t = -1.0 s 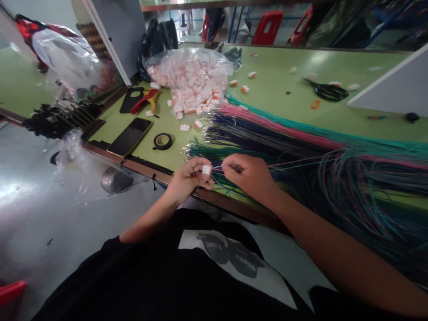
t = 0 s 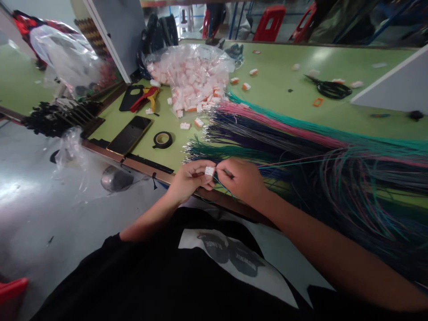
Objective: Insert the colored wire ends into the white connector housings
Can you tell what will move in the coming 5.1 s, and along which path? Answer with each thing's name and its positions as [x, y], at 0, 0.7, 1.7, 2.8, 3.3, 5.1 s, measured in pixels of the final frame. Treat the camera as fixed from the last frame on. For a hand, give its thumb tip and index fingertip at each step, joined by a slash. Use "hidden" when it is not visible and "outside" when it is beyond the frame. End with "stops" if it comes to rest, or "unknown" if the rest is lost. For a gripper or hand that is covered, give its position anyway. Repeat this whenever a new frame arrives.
white connector housing with wires: [209, 171] [223, 155] outside outside outside [352, 151]
black tape roll: [163, 140] [163, 140] [163, 140] [163, 140] [163, 140] [177, 142]
left hand: [218, 178]/[214, 168] [214, 170]/[209, 157] [220, 181]/[212, 177] [410, 309]/outside [402, 248]/[408, 243] [322, 169]/[316, 165]
right hand: [220, 169]/[219, 176] [234, 153]/[234, 159] outside outside outside [185, 157]/[183, 155]

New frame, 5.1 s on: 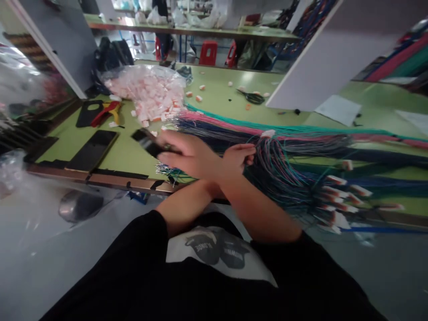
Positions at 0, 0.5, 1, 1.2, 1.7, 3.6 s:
white connector housing with wires: [267, 134] [283, 143] [290, 147] [292, 149] [294, 160] [309, 162]
black tape roll: [147, 143] [275, 166] [275, 168] [273, 167] [280, 148] [288, 168]
left hand: [257, 149]/[253, 147] [261, 157]/[261, 152] [267, 157]/[266, 156] [269, 155]/[267, 157] [284, 161]/[262, 153] [286, 160]/[288, 162]
right hand: [157, 154]/[155, 154] [277, 173]/[269, 165] [274, 173]/[266, 166] [272, 170]/[266, 161] [274, 163]/[267, 158] [273, 165]/[272, 169]

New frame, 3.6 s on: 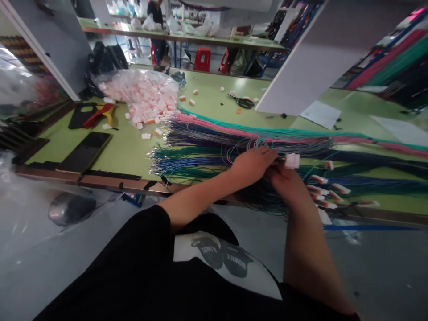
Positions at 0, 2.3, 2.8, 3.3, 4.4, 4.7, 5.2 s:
black tape roll: [273, 167] hidden [126, 143] stops
white and orange connector housing: [146, 136] [146, 136] hidden hidden [144, 160] [156, 163] [145, 166]
left hand: [271, 160]/[273, 162] [227, 195]/[238, 195] [151, 177]/[159, 178] unknown
right hand: [260, 164]/[260, 169] [183, 140]/[173, 126] [131, 144]/[121, 131] [209, 170]/[206, 172] [199, 171]/[196, 174] [203, 172]/[203, 179] [191, 176]/[189, 180]

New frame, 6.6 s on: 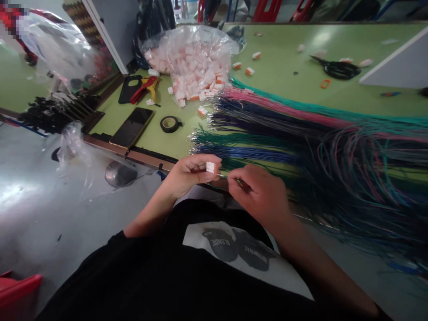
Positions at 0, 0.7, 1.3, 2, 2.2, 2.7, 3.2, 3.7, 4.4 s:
white and orange connector housing: [211, 168] [213, 171] [216, 172] [215, 169] [216, 169] [202, 163] [204, 187] [207, 170] [205, 164]
blue wire: hidden hidden hidden hidden hidden hidden [244, 154] [230, 159] [217, 166]
left hand: [218, 176]/[218, 169] [220, 177]/[220, 175] [227, 179]/[221, 177] [226, 176]/[222, 168] [223, 177]/[223, 163] [210, 171]/[209, 159] [206, 195]/[211, 190] [209, 178]/[214, 161] [209, 172]/[210, 157]
right hand: [233, 178]/[230, 185] [233, 176]/[231, 187] [229, 177]/[229, 187] [226, 172]/[221, 172] [226, 170]/[223, 179] [237, 201]/[233, 212] [252, 157]/[246, 158] [238, 159]/[231, 157] [224, 165]/[218, 168]

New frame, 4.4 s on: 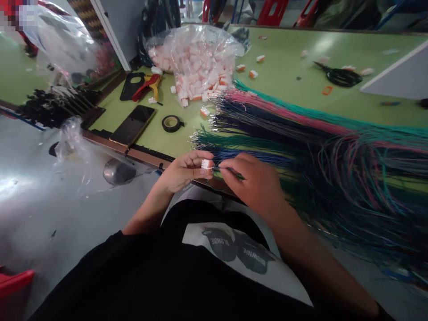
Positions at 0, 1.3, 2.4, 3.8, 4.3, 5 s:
white and orange connector housing: [206, 165] [207, 169] [208, 174] [208, 174] [207, 166] [206, 168]
blue wire: [218, 168] [213, 173] [226, 182] [227, 182] hidden hidden
green wire: hidden hidden hidden [251, 136] [214, 166] [219, 172]
left hand: [210, 173]/[211, 158] [215, 177]/[210, 166] [211, 184]/[212, 172] [212, 183]/[213, 171] [213, 174]/[211, 161] [212, 175]/[207, 166]
right hand: [226, 167]/[219, 169] [216, 175]/[213, 182] [249, 142]/[244, 143] [260, 134]/[257, 132] [221, 164]/[211, 164] [226, 172]/[223, 178]

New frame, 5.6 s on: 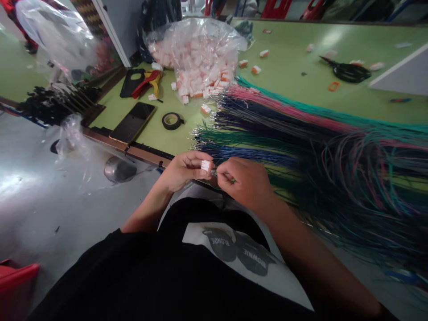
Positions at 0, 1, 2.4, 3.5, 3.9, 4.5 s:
white and orange connector housing: [206, 166] [210, 175] [213, 148] stops
green wire: [215, 172] [224, 182] hidden hidden hidden hidden
dark navy wire: hidden hidden [230, 143] [221, 152] stops
left hand: [212, 174]/[210, 160] [216, 183]/[213, 175] [218, 156]/[215, 145] stops
right hand: [223, 171]/[222, 180] [239, 163]/[234, 167] [241, 143]/[232, 146] [227, 151]/[226, 162] [225, 152]/[223, 161] [226, 154]/[227, 163]

